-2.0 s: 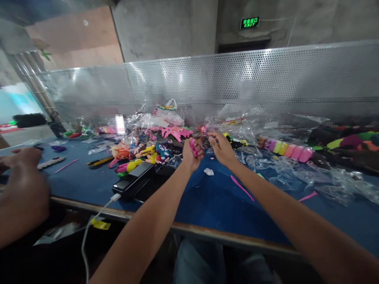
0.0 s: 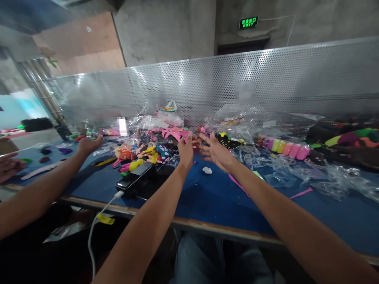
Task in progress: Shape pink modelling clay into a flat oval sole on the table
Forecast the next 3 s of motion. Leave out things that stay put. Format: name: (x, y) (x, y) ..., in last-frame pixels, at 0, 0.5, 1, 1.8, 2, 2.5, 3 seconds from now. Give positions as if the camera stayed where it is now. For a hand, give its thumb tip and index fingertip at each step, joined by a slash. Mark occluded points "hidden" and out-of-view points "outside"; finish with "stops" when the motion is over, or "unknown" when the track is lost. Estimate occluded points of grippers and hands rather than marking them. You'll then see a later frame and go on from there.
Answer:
pink clay lump: (185, 140) (194, 151) (196, 152) (214, 150) (219, 149) (206, 148) (199, 150)
left hand: (193, 133)/(195, 138) (189, 136)/(190, 148) (194, 132)/(193, 147) (198, 134)/(205, 132) (201, 136)/(206, 132) (215, 147)/(216, 140) (201, 132)/(197, 144)
right hand: (213, 132)/(196, 138) (205, 142)/(203, 150) (206, 142)/(205, 151) (211, 136)/(210, 144) (217, 129)/(216, 149) (222, 128)/(205, 135) (211, 133)/(204, 139)

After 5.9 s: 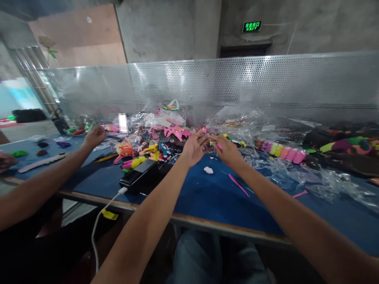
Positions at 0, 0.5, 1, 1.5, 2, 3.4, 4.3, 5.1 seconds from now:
pink clay lump: (220, 146) (232, 144) (213, 172) stops
small white clay piece: (208, 170) (209, 169) (201, 145) (214, 150) (215, 151) (216, 147) (218, 146) (214, 148)
right hand: (212, 144)/(206, 138) (226, 147)/(224, 140) (207, 173)/(205, 172) (209, 153)/(208, 141) (211, 152)/(206, 145) (213, 147)/(212, 144) (213, 148)/(212, 139) (211, 155)/(207, 140)

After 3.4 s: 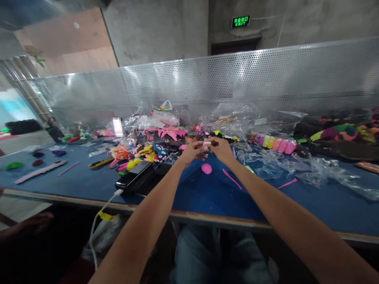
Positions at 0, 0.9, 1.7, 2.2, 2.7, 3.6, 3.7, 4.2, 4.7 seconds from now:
left hand: (208, 147)/(208, 145) (206, 145)/(207, 144) (204, 143)/(203, 145) (208, 148)/(209, 146) (202, 141)/(202, 143) (209, 147)/(207, 145) (210, 149)/(206, 147) (204, 141)/(202, 144) (209, 149)/(206, 145)
right hand: (204, 145)/(204, 142) (205, 146)/(204, 138) (204, 152)/(199, 139) (206, 146)/(206, 145) (211, 140)/(208, 140) (206, 146)/(205, 144) (206, 145)/(205, 146) (205, 146)/(204, 138) (207, 142)/(207, 143)

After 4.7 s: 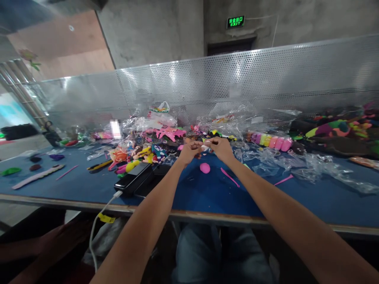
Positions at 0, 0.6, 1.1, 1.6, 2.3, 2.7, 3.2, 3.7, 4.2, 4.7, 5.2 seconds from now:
left hand: (206, 148)/(203, 145) (200, 140)/(199, 140) (210, 152)/(207, 143) (201, 141)/(199, 140) (206, 146)/(203, 142) (198, 139)/(198, 141) (207, 148)/(205, 144) (201, 142)/(203, 144) (200, 142)/(200, 144) (206, 145)/(207, 147) (203, 145)/(201, 145)
right hand: (204, 141)/(204, 143) (205, 142)/(204, 136) (202, 144)/(200, 144) (207, 139)/(206, 140) (203, 145)/(201, 144) (209, 139)/(208, 139) (203, 146)/(203, 147) (202, 148)/(201, 142) (206, 143)/(206, 142) (202, 150)/(200, 143) (205, 146)/(204, 143)

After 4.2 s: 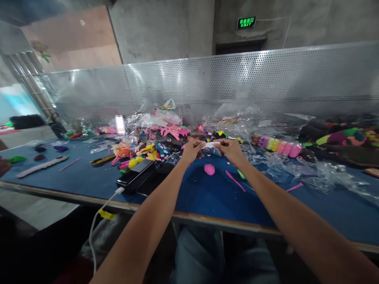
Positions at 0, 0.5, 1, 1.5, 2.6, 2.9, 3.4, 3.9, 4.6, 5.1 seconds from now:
small white clay piece: (211, 145) (212, 147) (212, 146) (208, 149) (210, 148) (211, 145) (214, 150) (192, 150) hidden hidden
left hand: (206, 142)/(206, 144) (213, 146)/(213, 147) (209, 145)/(207, 145) (208, 141)/(210, 147) (215, 149)/(214, 150) (206, 141)/(207, 147) (214, 148)/(215, 152) (197, 141)/(195, 135) unknown
right hand: (213, 144)/(212, 142) (208, 150)/(206, 143) (211, 146)/(210, 143) (207, 151)/(206, 144) (211, 145)/(210, 145) (215, 141)/(213, 138) (205, 155)/(205, 143) (205, 165)/(202, 161) (182, 149)/(179, 135) (180, 139)/(180, 126)

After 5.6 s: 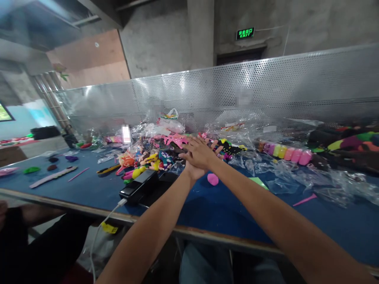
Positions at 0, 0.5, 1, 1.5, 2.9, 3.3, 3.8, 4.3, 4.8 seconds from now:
pink clay lump: (213, 179) (213, 179) (212, 165) (194, 156) (197, 149) (197, 152) (209, 154) hidden hidden
small white clay piece: hidden hidden (222, 155) hidden (216, 182) stops
left hand: (196, 139)/(209, 137) (199, 141)/(206, 141) (215, 163)/(215, 158) (193, 141)/(194, 151) (192, 145)/(197, 145) (193, 142)/(198, 147) (196, 144)/(204, 144) (196, 144)/(200, 141) unknown
right hand: (181, 154)/(180, 143) (209, 150)/(201, 146) (222, 158)/(215, 149) (210, 173)/(200, 168) (197, 150)/(195, 143) (199, 151)/(195, 148) (209, 135)/(206, 150) (187, 149)/(188, 138) (180, 159)/(183, 141)

